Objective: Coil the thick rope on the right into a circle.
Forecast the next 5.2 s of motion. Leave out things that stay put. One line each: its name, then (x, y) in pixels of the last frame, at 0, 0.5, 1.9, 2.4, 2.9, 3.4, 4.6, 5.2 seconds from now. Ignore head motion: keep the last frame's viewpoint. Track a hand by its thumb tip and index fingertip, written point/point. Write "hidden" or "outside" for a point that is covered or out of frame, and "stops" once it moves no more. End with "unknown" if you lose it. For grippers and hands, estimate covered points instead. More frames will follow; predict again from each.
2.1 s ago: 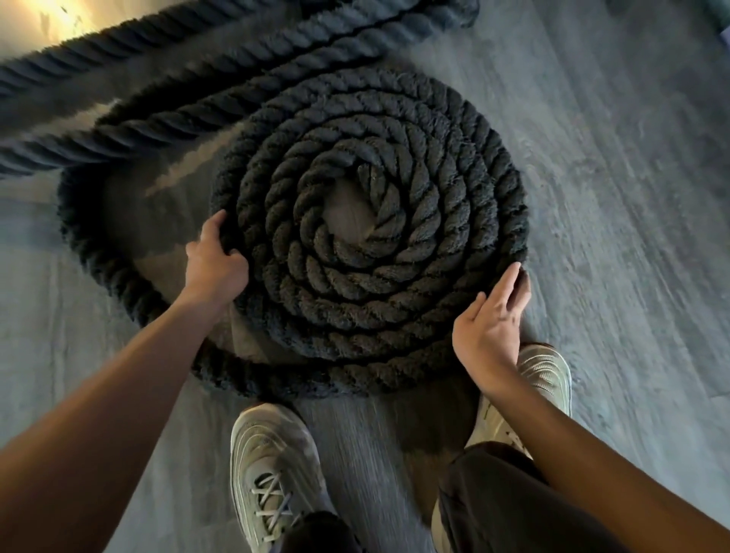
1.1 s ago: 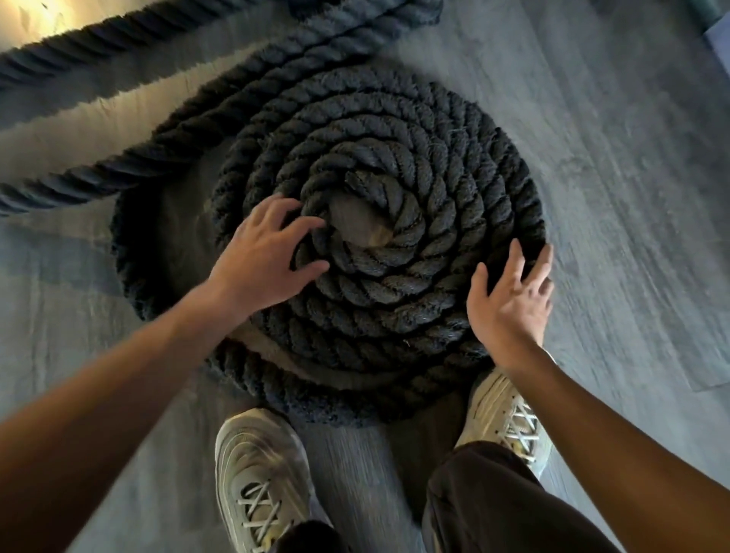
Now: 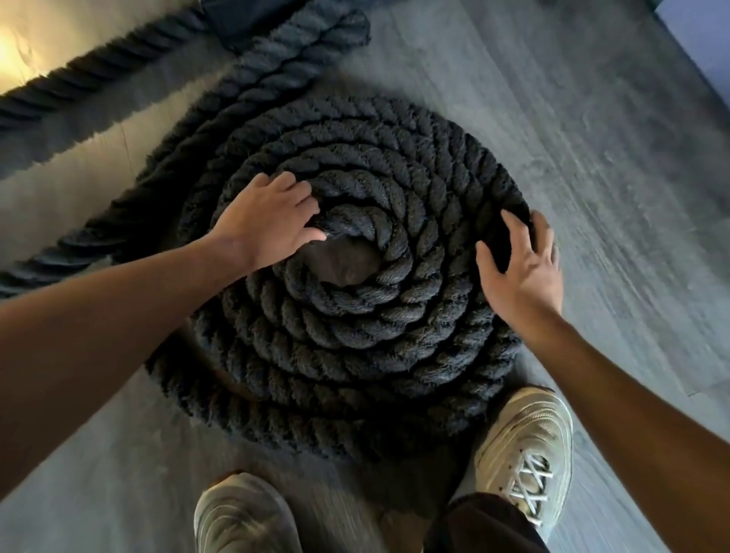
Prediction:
thick frayed black rope: (348, 265) (363, 253) (391, 230) (401, 219) (400, 219) (404, 217) (429, 183) (467, 156)
thick black twisted rope: (108, 231) (108, 231) (108, 231) (108, 231) (108, 231) (108, 231) (108, 231) (259, 230)
left hand: (322, 232)/(298, 205) (335, 230)/(304, 222) (412, 199)/(399, 168) (348, 194)/(385, 195) (354, 211)/(389, 207) (366, 214)/(401, 202) (251, 182)/(224, 140) (299, 162)/(264, 153)
right hand: (481, 251)/(507, 220) (499, 250)/(521, 229) (517, 252)/(565, 217) (563, 218)/(582, 178) (561, 223)/(588, 191) (512, 276)/(556, 247) (541, 270)/(565, 247) (556, 218)/(572, 179)

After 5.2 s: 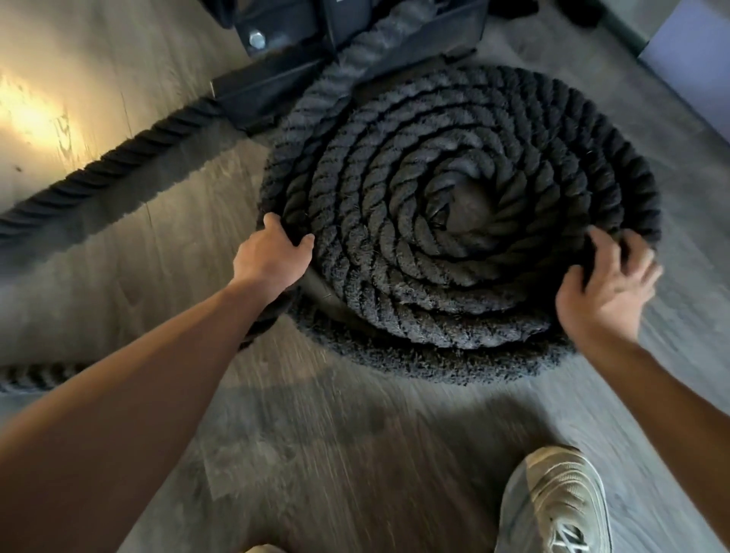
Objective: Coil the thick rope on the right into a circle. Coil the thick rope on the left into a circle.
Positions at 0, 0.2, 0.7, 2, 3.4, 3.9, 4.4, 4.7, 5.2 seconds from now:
thick frayed black rope: (468, 214) (472, 216) (472, 216) (488, 213) (526, 182) (560, 150) (562, 149) (550, 154) (525, 187)
thick black twisted rope: (271, 302) (274, 305) (286, 359) (309, 407) (309, 407) (309, 407) (309, 407) (309, 407) (209, 551)
left hand: (307, 231)/(275, 224) (299, 237)/(278, 224) (280, 314)/(279, 292) (419, 303)/(440, 234) (368, 192)/(350, 197) (427, 214)/(395, 212) (424, 220)/(404, 228) (325, 327)/(308, 290) (328, 422)/(312, 385)
right hand: (562, 271)/(574, 232) (400, 248)/(399, 238) (298, 238)/(307, 256) (575, 284)/(592, 259) (599, 316)/(651, 323) (683, 246)/(690, 250) (649, 271)/(662, 294) (571, 287)/(609, 304) (324, 358)/(353, 321)

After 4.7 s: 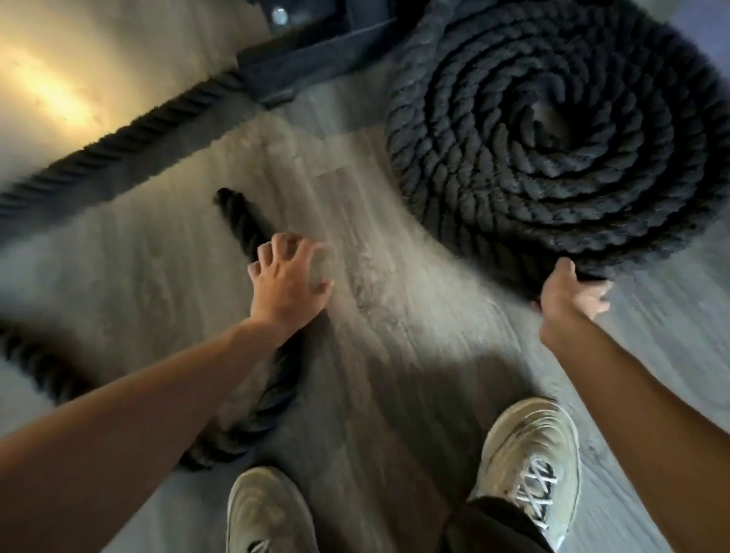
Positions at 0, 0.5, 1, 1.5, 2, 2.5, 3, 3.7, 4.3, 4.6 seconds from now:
thick frayed black rope: (550, 128) (532, 147) stops
thick black twisted rope: (245, 431) (240, 434) (323, 460) (341, 416) (359, 396) (364, 390) (312, 375) (320, 396) (319, 387) (317, 377)
left hand: (331, 283)/(318, 248) (330, 365)/(317, 335) (425, 436)/(428, 398) (309, 347)/(296, 343) (297, 380)/(336, 338) (319, 401)/(336, 362) (341, 385)/(303, 383) (357, 381)/(311, 409) (276, 420)/(303, 381) (270, 392)/(289, 360)
right hand: (564, 258)/(600, 278) (329, 305)/(358, 279) (400, 338)/(355, 308) (392, 350)/(367, 300) (416, 362)/(407, 300) (403, 357)/(402, 298) (364, 357)/(370, 307) (362, 372)/(378, 329) (337, 364)/(366, 308) (342, 354)/(372, 302)

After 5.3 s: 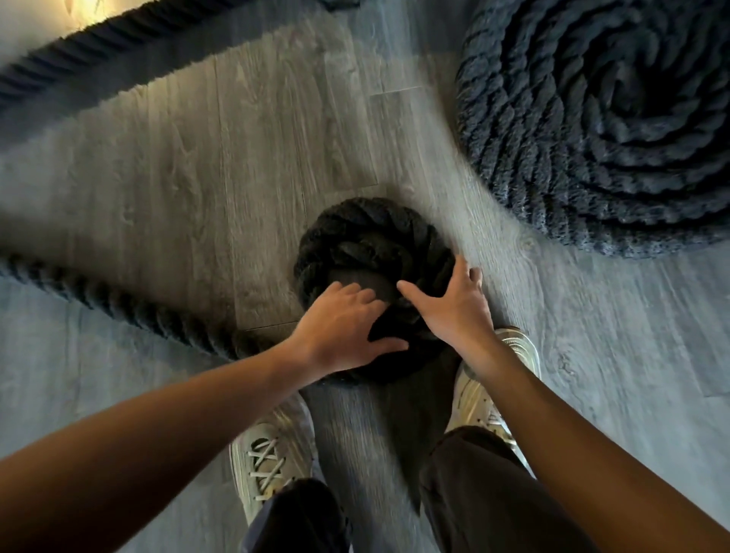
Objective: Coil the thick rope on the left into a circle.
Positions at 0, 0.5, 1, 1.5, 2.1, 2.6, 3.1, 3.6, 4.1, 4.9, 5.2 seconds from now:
thick black twisted rope: (374, 285) (383, 280) (369, 284) (385, 269) (395, 287) (333, 241) (342, 259) (336, 247) (338, 255) (325, 243) (312, 233)
left hand: (398, 345)/(378, 304) (320, 300)/(336, 274) (380, 344)/(358, 326) (354, 319)/(364, 266) (321, 332)/(368, 287) (379, 301)/(343, 255) (299, 330)/(318, 263) (290, 313)/(306, 251) (372, 307)/(345, 270) (285, 314)/(297, 255) (355, 298)/(316, 254)
right hand: (401, 282)/(462, 253) (413, 271)/(464, 251) (385, 269)/(433, 209) (414, 266)/(426, 188) (392, 251)/(384, 191) (374, 252)/(431, 216) (382, 254)/(439, 210) (402, 256)/(436, 219) (394, 266)/(446, 236) (402, 258)/(444, 227) (399, 264)/(436, 235)

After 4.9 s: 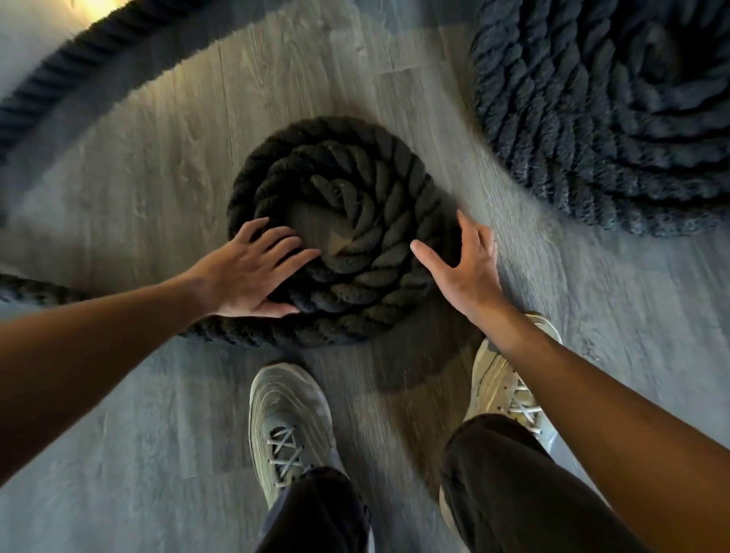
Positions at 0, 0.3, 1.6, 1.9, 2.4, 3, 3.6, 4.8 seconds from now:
thick black twisted rope: (336, 230) (323, 220) (357, 227) (357, 224) (344, 221) (335, 202) (337, 220) (333, 197)
left hand: (298, 304)/(309, 243) (369, 286)/(328, 242) (270, 247)/(230, 243) (259, 218)/(232, 200) (306, 279)/(260, 266) (252, 234)/(201, 207) (235, 225)/(194, 218) (226, 218)/(196, 195)
right hand: (416, 244)/(459, 210) (413, 250)/(451, 219) (442, 242)/(478, 226) (417, 291)/(456, 270) (449, 185)/(465, 177) (430, 237)/(463, 202) (415, 287)/(460, 259) (419, 256)/(449, 241)

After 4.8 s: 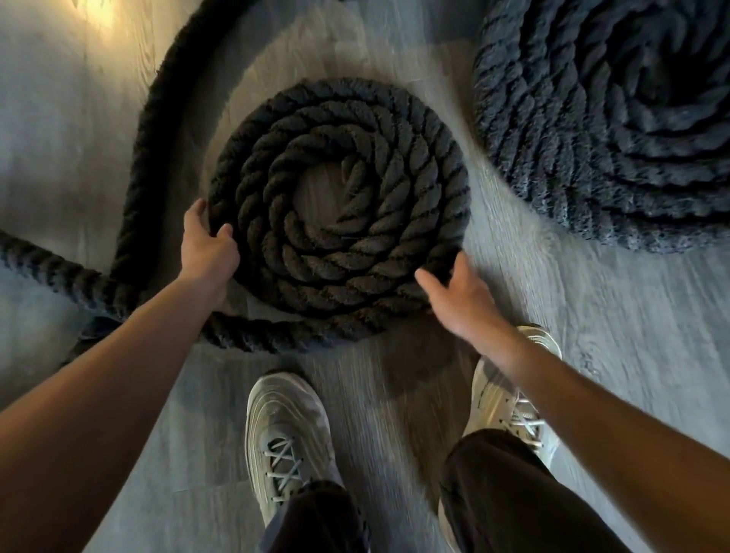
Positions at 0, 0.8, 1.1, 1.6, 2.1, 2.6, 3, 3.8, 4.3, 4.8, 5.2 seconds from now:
thick black twisted rope: (336, 205) (339, 212) (333, 193) (344, 208) (345, 205) (350, 211) (339, 194) (345, 211) (347, 221) (354, 229) (356, 229)
left hand: (227, 223)/(197, 200) (233, 234)/(200, 214) (277, 259)/(216, 235) (245, 230)/(202, 229) (297, 278)/(220, 251) (244, 237)/(194, 230) (238, 236)/(200, 186) (282, 222)/(272, 199) (338, 189)/(303, 194) (335, 213)/(297, 249) (323, 260)/(343, 222)
right hand: (421, 266)/(450, 252) (413, 285)/(467, 256) (450, 199)/(480, 162) (430, 268)/(481, 246) (468, 201)/(492, 162) (438, 278)/(481, 252) (446, 238)/(477, 195) (449, 268)/(485, 221) (435, 290)/(473, 249) (477, 232)/(482, 186) (456, 289)/(495, 251)

